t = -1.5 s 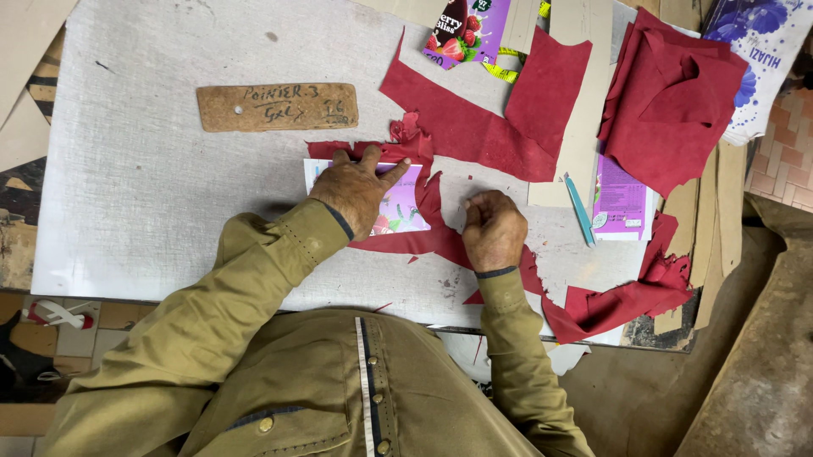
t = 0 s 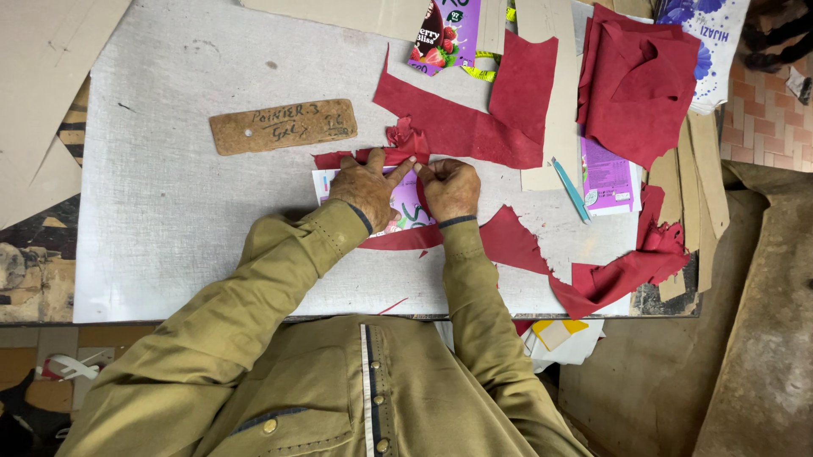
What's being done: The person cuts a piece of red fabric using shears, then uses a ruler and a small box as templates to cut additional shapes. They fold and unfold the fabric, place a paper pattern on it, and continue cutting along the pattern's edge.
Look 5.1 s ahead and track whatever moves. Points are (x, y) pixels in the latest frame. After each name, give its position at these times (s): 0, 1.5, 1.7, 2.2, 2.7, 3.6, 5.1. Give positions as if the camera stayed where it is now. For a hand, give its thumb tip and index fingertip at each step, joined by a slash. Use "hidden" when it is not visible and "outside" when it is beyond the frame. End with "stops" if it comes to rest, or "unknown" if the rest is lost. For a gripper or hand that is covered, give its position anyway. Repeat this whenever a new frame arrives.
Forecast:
long ragged red leather strip: (553, 279) (548, 276) (548, 276) (548, 276) (548, 276) (548, 276) (583, 286)
left hand: (395, 221)/(409, 159) (347, 245)/(333, 201) (350, 246)/(340, 207) (345, 245)/(299, 196) (334, 241)/(286, 195) (336, 239)/(297, 198) (369, 219)/(400, 188)
right hand: (417, 163)/(425, 170) (435, 232)/(433, 220) (433, 232)/(432, 221) (429, 227)/(428, 214) (425, 224)/(425, 210) (427, 226)/(421, 211) (392, 160)/(390, 134)

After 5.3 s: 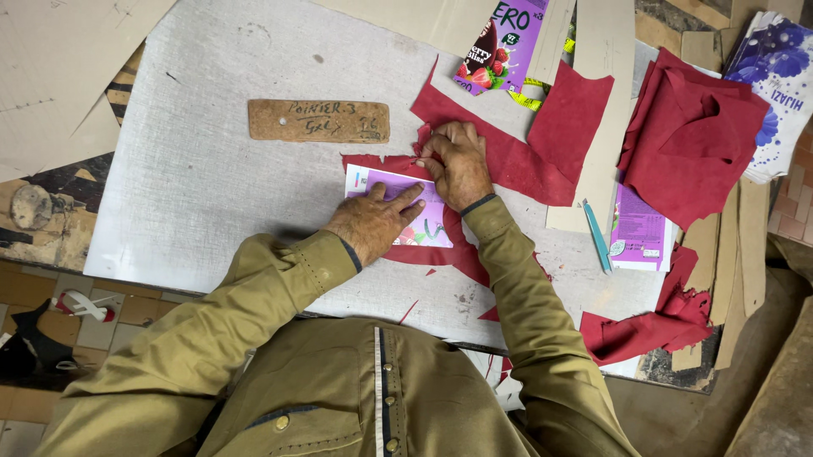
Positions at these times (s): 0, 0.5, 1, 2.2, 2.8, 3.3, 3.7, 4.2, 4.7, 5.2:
long ragged red leather strip: (594, 340) (559, 320) (557, 324) (557, 324) (557, 324) (557, 324) (557, 324) (557, 324) (559, 325) (569, 328)
left hand: (382, 228)/(419, 204) (381, 235)/(429, 207) (357, 234)/(380, 217) (346, 243)/(355, 226) (339, 238)/(347, 210) (342, 239)/(347, 210) (342, 237)/(347, 209) (356, 232)/(367, 208) (395, 218)/(440, 192) (399, 233)/(445, 192)
right hand: (415, 162)/(423, 154) (461, 197)/(475, 186) (434, 241)/(440, 226) (438, 245)/(438, 231) (433, 245)/(434, 231) (433, 243)/(434, 230) (433, 242)/(434, 229) (434, 244)/(435, 231) (456, 211)/(472, 202) (458, 202)/(465, 205)

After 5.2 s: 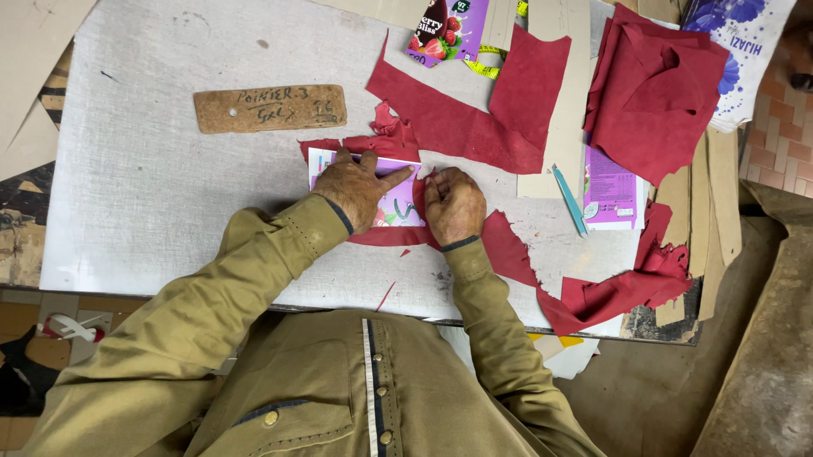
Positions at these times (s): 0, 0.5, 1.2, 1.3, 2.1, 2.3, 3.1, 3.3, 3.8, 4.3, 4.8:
teal cutting knife: (569, 201) (563, 185) (458, 236) (435, 228) (404, 225) (416, 236) (439, 243) (456, 257) (425, 247) (418, 281) (355, 234)
left hand: (371, 217)/(413, 170) (372, 220)/(411, 170) (379, 223)/(410, 171) (380, 223)/(409, 171) (388, 221)/(414, 170) (391, 221)/(412, 170) (398, 227)/(411, 171) (398, 227)/(410, 172) (398, 226)/(409, 171) (390, 225)/(405, 175) (311, 204)/(374, 184)
right hand: (426, 179)/(433, 182) (557, 190)/(570, 172) (476, 212)/(467, 198) (439, 212)/(434, 200) (404, 205)/(416, 189) (413, 221)/(419, 201) (436, 246)/(430, 228) (455, 258)/(445, 239) (419, 252)/(429, 233) (417, 279)/(422, 257) (354, 246)/(329, 233)

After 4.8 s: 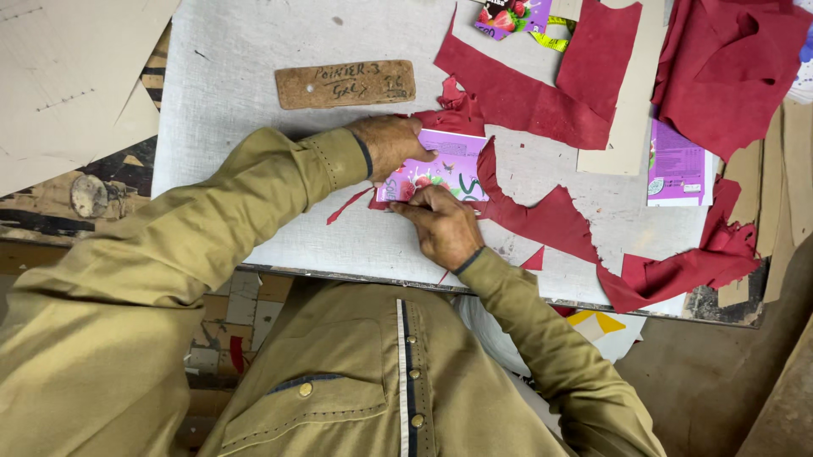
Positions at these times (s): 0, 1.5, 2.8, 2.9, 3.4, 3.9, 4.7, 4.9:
purple printed card template: (434, 168) (424, 168) (433, 170) (429, 169) (441, 167) (438, 164) (435, 175) (432, 196)
teal cutting knife: (424, 207) (448, 144) (531, 177) (474, 212) (386, 138) (390, 179) (389, 260) (448, 240)
left hand: (376, 180)/(436, 160) (398, 197)/(415, 172) (401, 152)/(403, 148) (412, 139)/(405, 137) (411, 139)/(414, 127) (417, 144)/(422, 130) (415, 142)/(424, 133) (399, 196)/(412, 170)
right hand: (420, 219)/(398, 206) (454, 151)/(441, 131) (527, 185)/(524, 171) (465, 198)/(468, 177) (376, 139)/(378, 113) (381, 181)/(384, 156) (382, 254)/(385, 234) (456, 253)/(445, 232)

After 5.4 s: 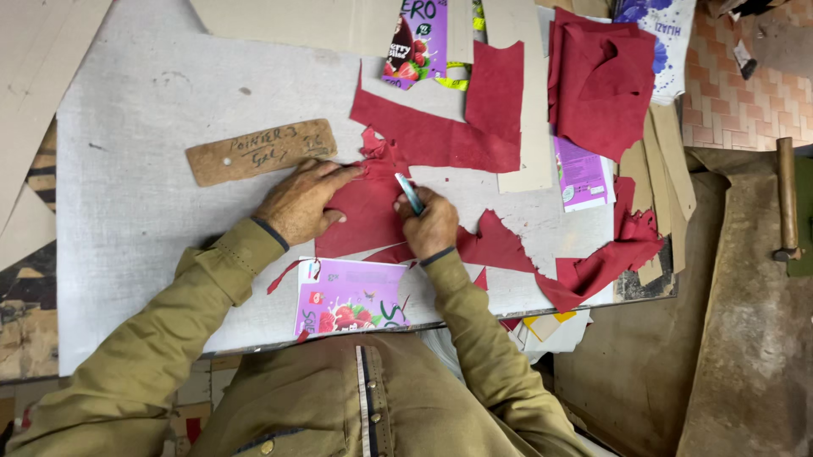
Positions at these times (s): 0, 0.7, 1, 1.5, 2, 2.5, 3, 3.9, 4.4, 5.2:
teal cutting knife: (410, 196) (495, 119) (497, 98) (428, 167) (431, 129) (615, 109) (469, 206) (429, 198) (442, 285) (596, 262)
long ragged red leather strip: (536, 273) (536, 273) (536, 273) (536, 273) (536, 273) (536, 273) (536, 273) (536, 273) (536, 273) (452, 245)
red leather panel: (366, 213) (417, 162) (406, 163) (390, 179) (397, 178) (536, 100) (622, 82) stops
red leather panel: (495, 93) (495, 93) (490, 90) (424, 149) (403, 159) (537, 97) (627, 91) stops
small jagged red leather scrap: (380, 152) (372, 151) (365, 152) (361, 166) (357, 166) (371, 179) (363, 186) (363, 186) (392, 254) (284, 248)
thin tapered red leather strip: (391, 255) (391, 255) (391, 255) (391, 255) (391, 255) (391, 255) (391, 255) (391, 255) (401, 276) hidden
left hand: (342, 219)/(359, 169) (371, 192)/(364, 179) (370, 188)/(358, 176) (370, 195)/(362, 198) (367, 189)/(353, 192) (385, 226)/(354, 193) (341, 320)/(331, 249) (295, 208)/(280, 159) (391, 264)/(396, 259) (281, 207)/(273, 223)
right hand: (395, 206)/(407, 196) (464, 126)/(477, 110) (479, 90)/(493, 88) (429, 166)/(430, 153) (403, 145)/(418, 116) (588, 105)/(600, 95) (449, 201)/(458, 197) (408, 205)/(423, 198) (414, 291)/(423, 280) (563, 264)/(599, 245)

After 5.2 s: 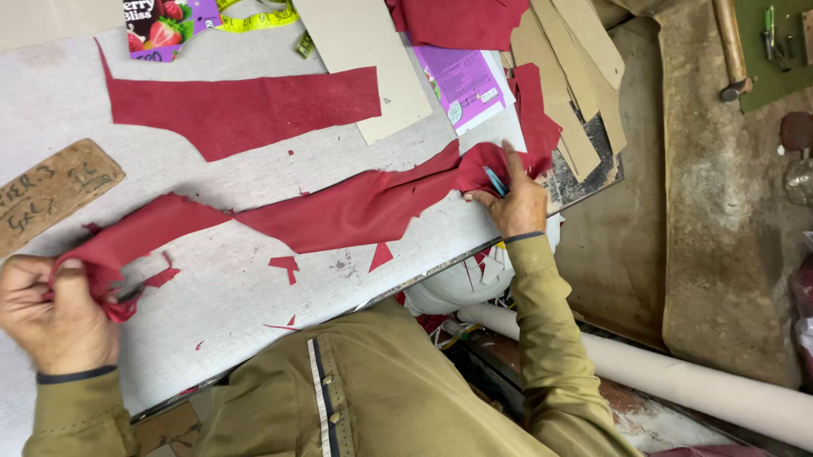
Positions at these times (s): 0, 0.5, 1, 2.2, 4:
teal cutting knife: (495, 182) (414, 214) outside (498, 73) (498, 73)
long ragged red leather strip: (343, 213) (364, 207) outside (540, 1) (540, 1)
left hand: (84, 257)/(77, 281) (370, 227)/(373, 216) (329, 243)/(321, 220) (386, 246)/(396, 225) unknown
right hand: (473, 190)/(505, 156) (386, 217)/(389, 204) (649, 14)/outside (369, 144)/(372, 101) (211, 272)/(200, 196)

